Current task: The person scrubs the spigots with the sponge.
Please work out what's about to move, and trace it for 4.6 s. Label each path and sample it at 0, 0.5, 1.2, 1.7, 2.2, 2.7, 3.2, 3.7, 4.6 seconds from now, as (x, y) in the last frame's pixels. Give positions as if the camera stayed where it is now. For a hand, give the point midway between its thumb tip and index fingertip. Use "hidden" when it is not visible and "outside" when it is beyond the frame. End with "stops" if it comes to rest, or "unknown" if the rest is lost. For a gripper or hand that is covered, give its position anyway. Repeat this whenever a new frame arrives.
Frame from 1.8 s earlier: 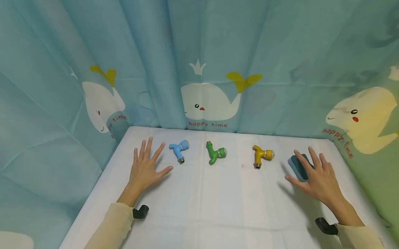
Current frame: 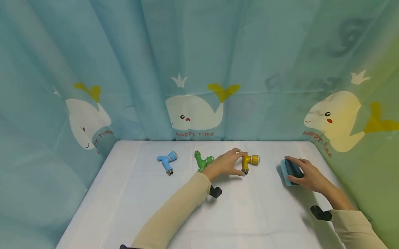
yellow spigot: (248, 160) (251, 162) (233, 158) (222, 160) (216, 155) (213, 159) (212, 159) (210, 160) (208, 161)
blue sponge: (291, 172) (292, 174) (286, 174) (242, 167) (227, 169) (224, 175) (225, 174) (224, 173) (221, 167)
left hand: (246, 165) (253, 166) (232, 156) (221, 160) (216, 158) (212, 159) (210, 159) (209, 160) (204, 161)
right hand: (286, 168) (287, 170) (284, 169) (245, 166) (227, 168) (223, 169) (221, 170) (220, 168) (219, 159)

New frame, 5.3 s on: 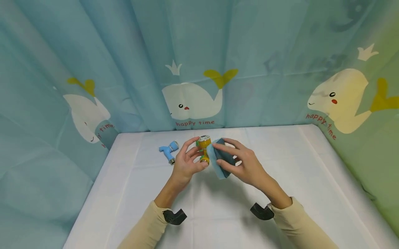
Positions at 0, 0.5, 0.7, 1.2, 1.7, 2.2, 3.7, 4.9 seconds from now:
yellow spigot: (205, 149) (205, 150) (205, 154) (207, 150) (208, 153) (211, 160) (203, 157) (204, 153)
blue sponge: (221, 158) (225, 151) (219, 147) (223, 146) (223, 145) (225, 148) (216, 150) (223, 160)
left hand: (203, 150) (204, 150) (206, 150) (205, 150) (207, 154) (212, 162) (202, 151) (199, 153)
right hand: (216, 155) (217, 154) (213, 155) (216, 156) (218, 148) (217, 143) (211, 152) (216, 149)

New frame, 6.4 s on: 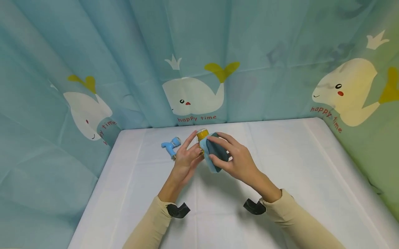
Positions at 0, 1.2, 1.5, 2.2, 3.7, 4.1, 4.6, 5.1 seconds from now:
yellow spigot: (203, 138) (200, 143) (203, 146) (201, 154) (204, 159) (206, 159) (211, 166) (209, 170)
blue sponge: (214, 152) (214, 153) (220, 155) (234, 155) (240, 159) (241, 160) (222, 159) (218, 158)
left hand: (197, 139) (198, 141) (198, 141) (197, 143) (202, 148) (204, 156) (211, 159) (211, 159)
right hand: (212, 147) (212, 146) (215, 147) (232, 148) (239, 151) (240, 152) (219, 157) (213, 167)

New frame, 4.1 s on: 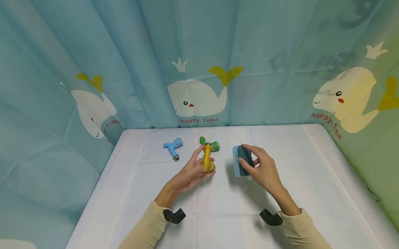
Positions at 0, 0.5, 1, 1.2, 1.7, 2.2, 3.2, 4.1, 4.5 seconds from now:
yellow spigot: (208, 160) (213, 166) (211, 170) (211, 164) (211, 167) (211, 168) (217, 171) (216, 177) (210, 162)
blue sponge: (242, 161) (224, 159) (220, 158) (224, 151) (221, 155) (220, 154) (234, 151) (240, 159) (228, 149)
left hand: (206, 157) (213, 159) (213, 160) (212, 160) (213, 158) (212, 158) (216, 174) (216, 182) (209, 164)
right hand: (241, 153) (221, 158) (215, 167) (218, 162) (217, 161) (214, 161) (226, 147) (227, 153) (223, 144)

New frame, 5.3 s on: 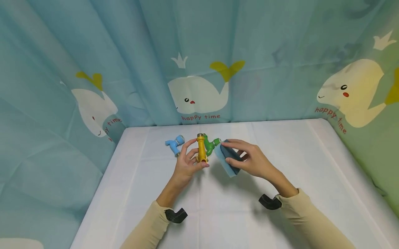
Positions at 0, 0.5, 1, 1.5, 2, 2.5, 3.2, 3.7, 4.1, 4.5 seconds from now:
yellow spigot: (201, 149) (204, 152) (204, 155) (205, 158) (209, 161) (203, 155) (200, 159) (200, 159) (201, 162) (206, 163)
blue sponge: (228, 160) (236, 160) (228, 160) (224, 168) (233, 166) (239, 163) (243, 167) stops
left hand: (202, 150) (201, 149) (202, 153) (207, 157) (211, 159) (201, 150) (188, 145) (190, 147) (191, 148) (199, 152)
right hand: (224, 155) (235, 154) (226, 155) (220, 160) (224, 163) (232, 157) (238, 160) stops

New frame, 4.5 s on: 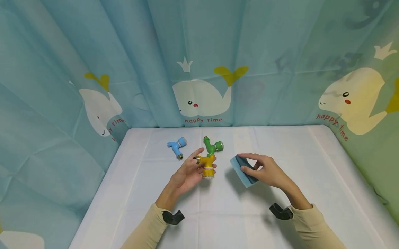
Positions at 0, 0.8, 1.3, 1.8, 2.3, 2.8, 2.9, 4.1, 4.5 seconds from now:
yellow spigot: (208, 165) (204, 165) (209, 172) (207, 159) (208, 155) (208, 156) (209, 159) (246, 144) (258, 148)
blue sponge: (244, 171) (217, 170) (218, 163) (225, 160) (227, 159) (224, 156) (224, 159) (285, 164) (297, 170)
left hand: (201, 154) (208, 159) (211, 164) (207, 159) (208, 155) (208, 157) (209, 158) (252, 144) (264, 148)
right hand: (241, 163) (216, 163) (214, 162) (218, 159) (220, 157) (219, 153) (219, 153) (285, 157) (297, 163)

